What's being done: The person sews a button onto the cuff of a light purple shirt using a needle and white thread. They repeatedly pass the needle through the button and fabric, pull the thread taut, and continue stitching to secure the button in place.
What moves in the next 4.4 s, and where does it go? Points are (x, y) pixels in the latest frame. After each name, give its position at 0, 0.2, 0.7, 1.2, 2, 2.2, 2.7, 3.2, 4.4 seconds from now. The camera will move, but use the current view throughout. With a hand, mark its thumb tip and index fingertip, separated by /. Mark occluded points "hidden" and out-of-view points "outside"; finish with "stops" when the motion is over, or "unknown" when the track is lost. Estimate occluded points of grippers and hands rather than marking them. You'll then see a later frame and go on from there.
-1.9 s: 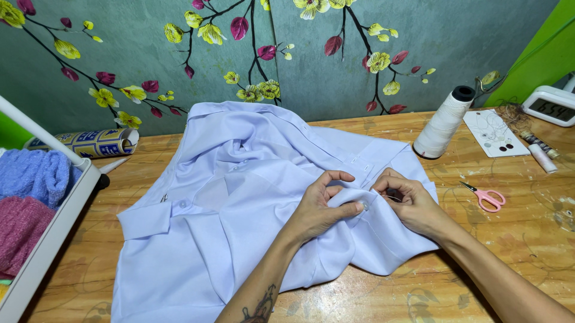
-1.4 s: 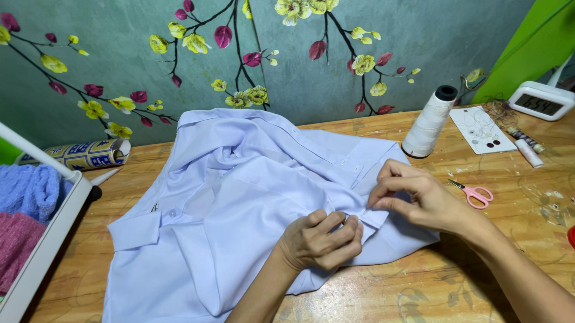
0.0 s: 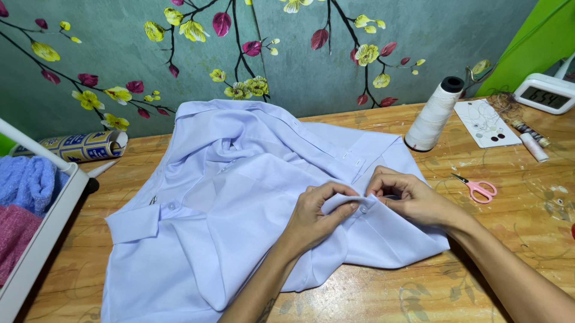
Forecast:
sewing needle with white thread: (366, 196) hidden hidden hidden hidden hidden (387, 187) (378, 221) (377, 221)
left hand: (354, 208)/(351, 197) (351, 200)/(344, 193) (360, 211)/(357, 197) (358, 212)/(356, 197) (357, 216)/(358, 197) (358, 216)/(358, 198) (354, 219)/(357, 210) (361, 233)/(362, 227) (358, 231)/(370, 223)
right hand: (374, 203)/(372, 203) (371, 210)/(370, 204) (371, 214)/(371, 202) (377, 200)/(369, 204) (389, 199)/(371, 206) (386, 203)/(372, 207) (398, 186)/(395, 182) (399, 221)/(390, 212) (390, 222)/(385, 220)

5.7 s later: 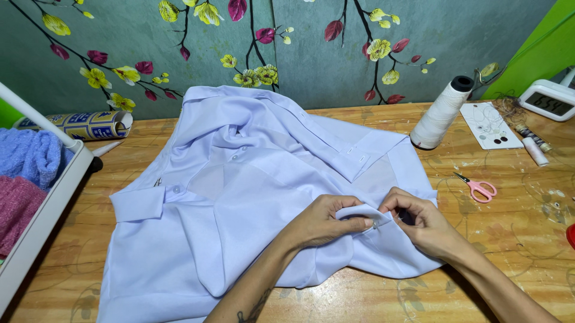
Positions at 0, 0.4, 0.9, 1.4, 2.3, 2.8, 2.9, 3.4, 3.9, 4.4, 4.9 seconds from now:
light purple shirt: (252, 193) (251, 193) (257, 197) (253, 204) stops
sewing needle with white thread: (376, 228) (379, 226) (374, 194) (431, 171) (502, 160) (517, 162) (514, 161) (377, 201) (372, 207) (370, 206) (366, 207)
left hand: (368, 227)/(372, 220) (370, 224)/(370, 218) (365, 196)/(359, 198) (362, 197)/(359, 194) (361, 224)/(365, 215) (360, 215)/(361, 210) (363, 213)/(359, 209) (359, 203)/(359, 190) (361, 205)/(359, 196) stops
right hand: (385, 221)/(381, 219) (387, 216)/(383, 213) (383, 205)/(382, 193) (419, 168)/(419, 167) (510, 151)/(511, 150) (525, 154)/(529, 156) (523, 153)/(526, 158) (400, 214)/(394, 201) (387, 222)/(385, 206) (386, 224)/(382, 206) (387, 221)/(377, 205)

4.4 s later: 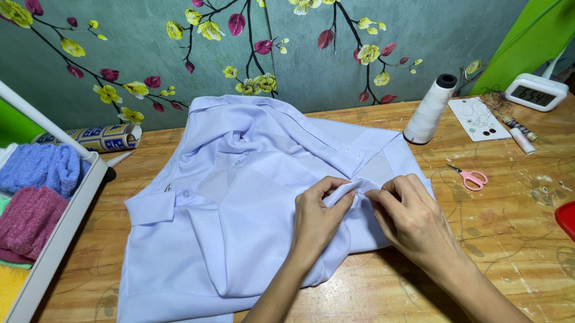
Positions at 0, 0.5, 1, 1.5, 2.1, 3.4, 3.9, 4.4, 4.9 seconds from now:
sewing needle with white thread: (361, 194) (358, 195) (358, 194) (359, 194) (356, 194) (424, 167) (473, 140) (512, 131) (496, 135)
left hand: (352, 193)/(350, 184) (350, 195)/(349, 186) (352, 194)/(348, 186) (346, 192)/(344, 188) (347, 193)/(345, 186) (356, 212)/(363, 196) (358, 205)/(357, 185) (358, 205)/(357, 184) (363, 217)/(363, 200)
right hand: (376, 209)/(372, 193) (377, 207)/(367, 193) (365, 202)/(368, 192) (371, 200)/(378, 197) (366, 202)/(373, 198) (434, 145)/(426, 148) (464, 133)/(466, 132) (507, 128)/(515, 127) (492, 135)/(500, 132)

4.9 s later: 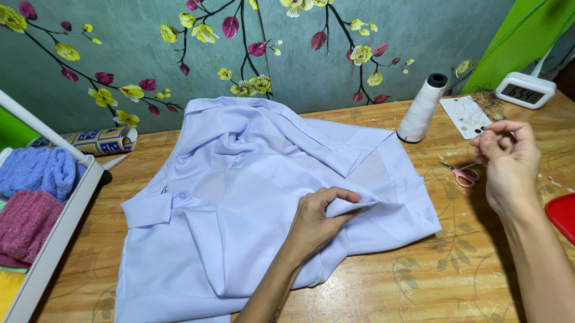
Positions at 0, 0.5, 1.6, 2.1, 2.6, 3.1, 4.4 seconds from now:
sewing needle with white thread: (485, 133) (372, 204) (366, 211) (366, 207) (348, 202) (363, 180) (504, 147)
left hand: (357, 215)/(356, 199) (354, 225)/(355, 221) (357, 218)/(344, 204) (360, 215)/(340, 187) (350, 202)/(334, 177) (346, 198)/(345, 189) (339, 202)/(339, 197)
right hand: (482, 133)/(489, 129) (392, 203)/(379, 196) (379, 213)/(372, 210) (373, 202)/(370, 198) (360, 206)/(354, 199) (376, 187)/(379, 182) (519, 139)/(511, 141)

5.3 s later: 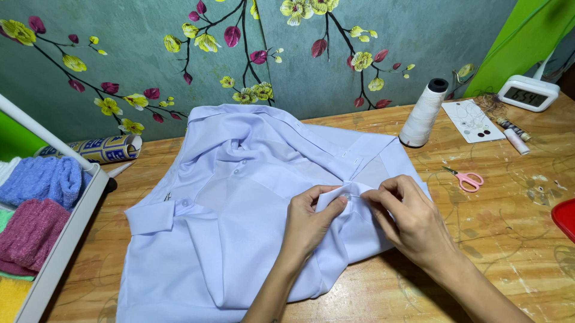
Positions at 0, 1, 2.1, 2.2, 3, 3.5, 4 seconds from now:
sewing needle with white thread: (356, 196) (354, 198) (356, 199) (356, 199) (355, 201) (365, 204) (401, 163)
left hand: (346, 200)/(346, 191) (345, 198)/(343, 194) (345, 197)/(343, 192) (345, 197)/(342, 192) (349, 199)/(346, 193) (361, 224)/(367, 216) (364, 221)/(368, 215)
right hand: (373, 210)/(370, 194) (368, 208)/(365, 197) (365, 208)/(370, 202) (365, 208)/(368, 202) (360, 210)/(363, 201) (372, 202)/(369, 203) (396, 164)/(392, 168)

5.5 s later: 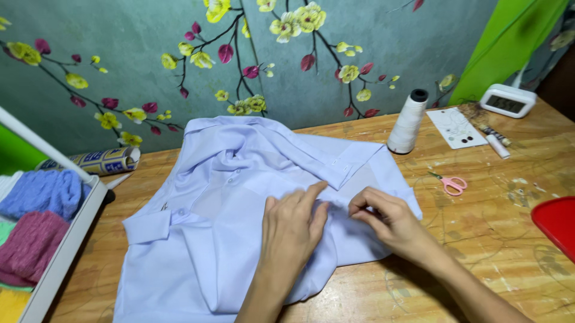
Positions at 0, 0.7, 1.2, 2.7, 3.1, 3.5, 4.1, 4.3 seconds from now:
sewing needle with white thread: (349, 214) (352, 207) (340, 207) (342, 208) (348, 209) (359, 210) (362, 205) (362, 202)
left hand: (324, 205)/(324, 185) (328, 188)/(326, 180) (330, 200)/(327, 189) (334, 202)/(335, 194) (345, 207)/(331, 199) (353, 213)/(336, 198) (339, 206)/(324, 192) (338, 206)/(324, 192)
right hand: (356, 216)/(356, 212) (355, 209)/(356, 209) (349, 216)/(342, 209) (351, 216)/(345, 213) (356, 209)/(360, 204) (364, 194)/(366, 195) (377, 207)/(373, 199) (376, 209)/(370, 200)

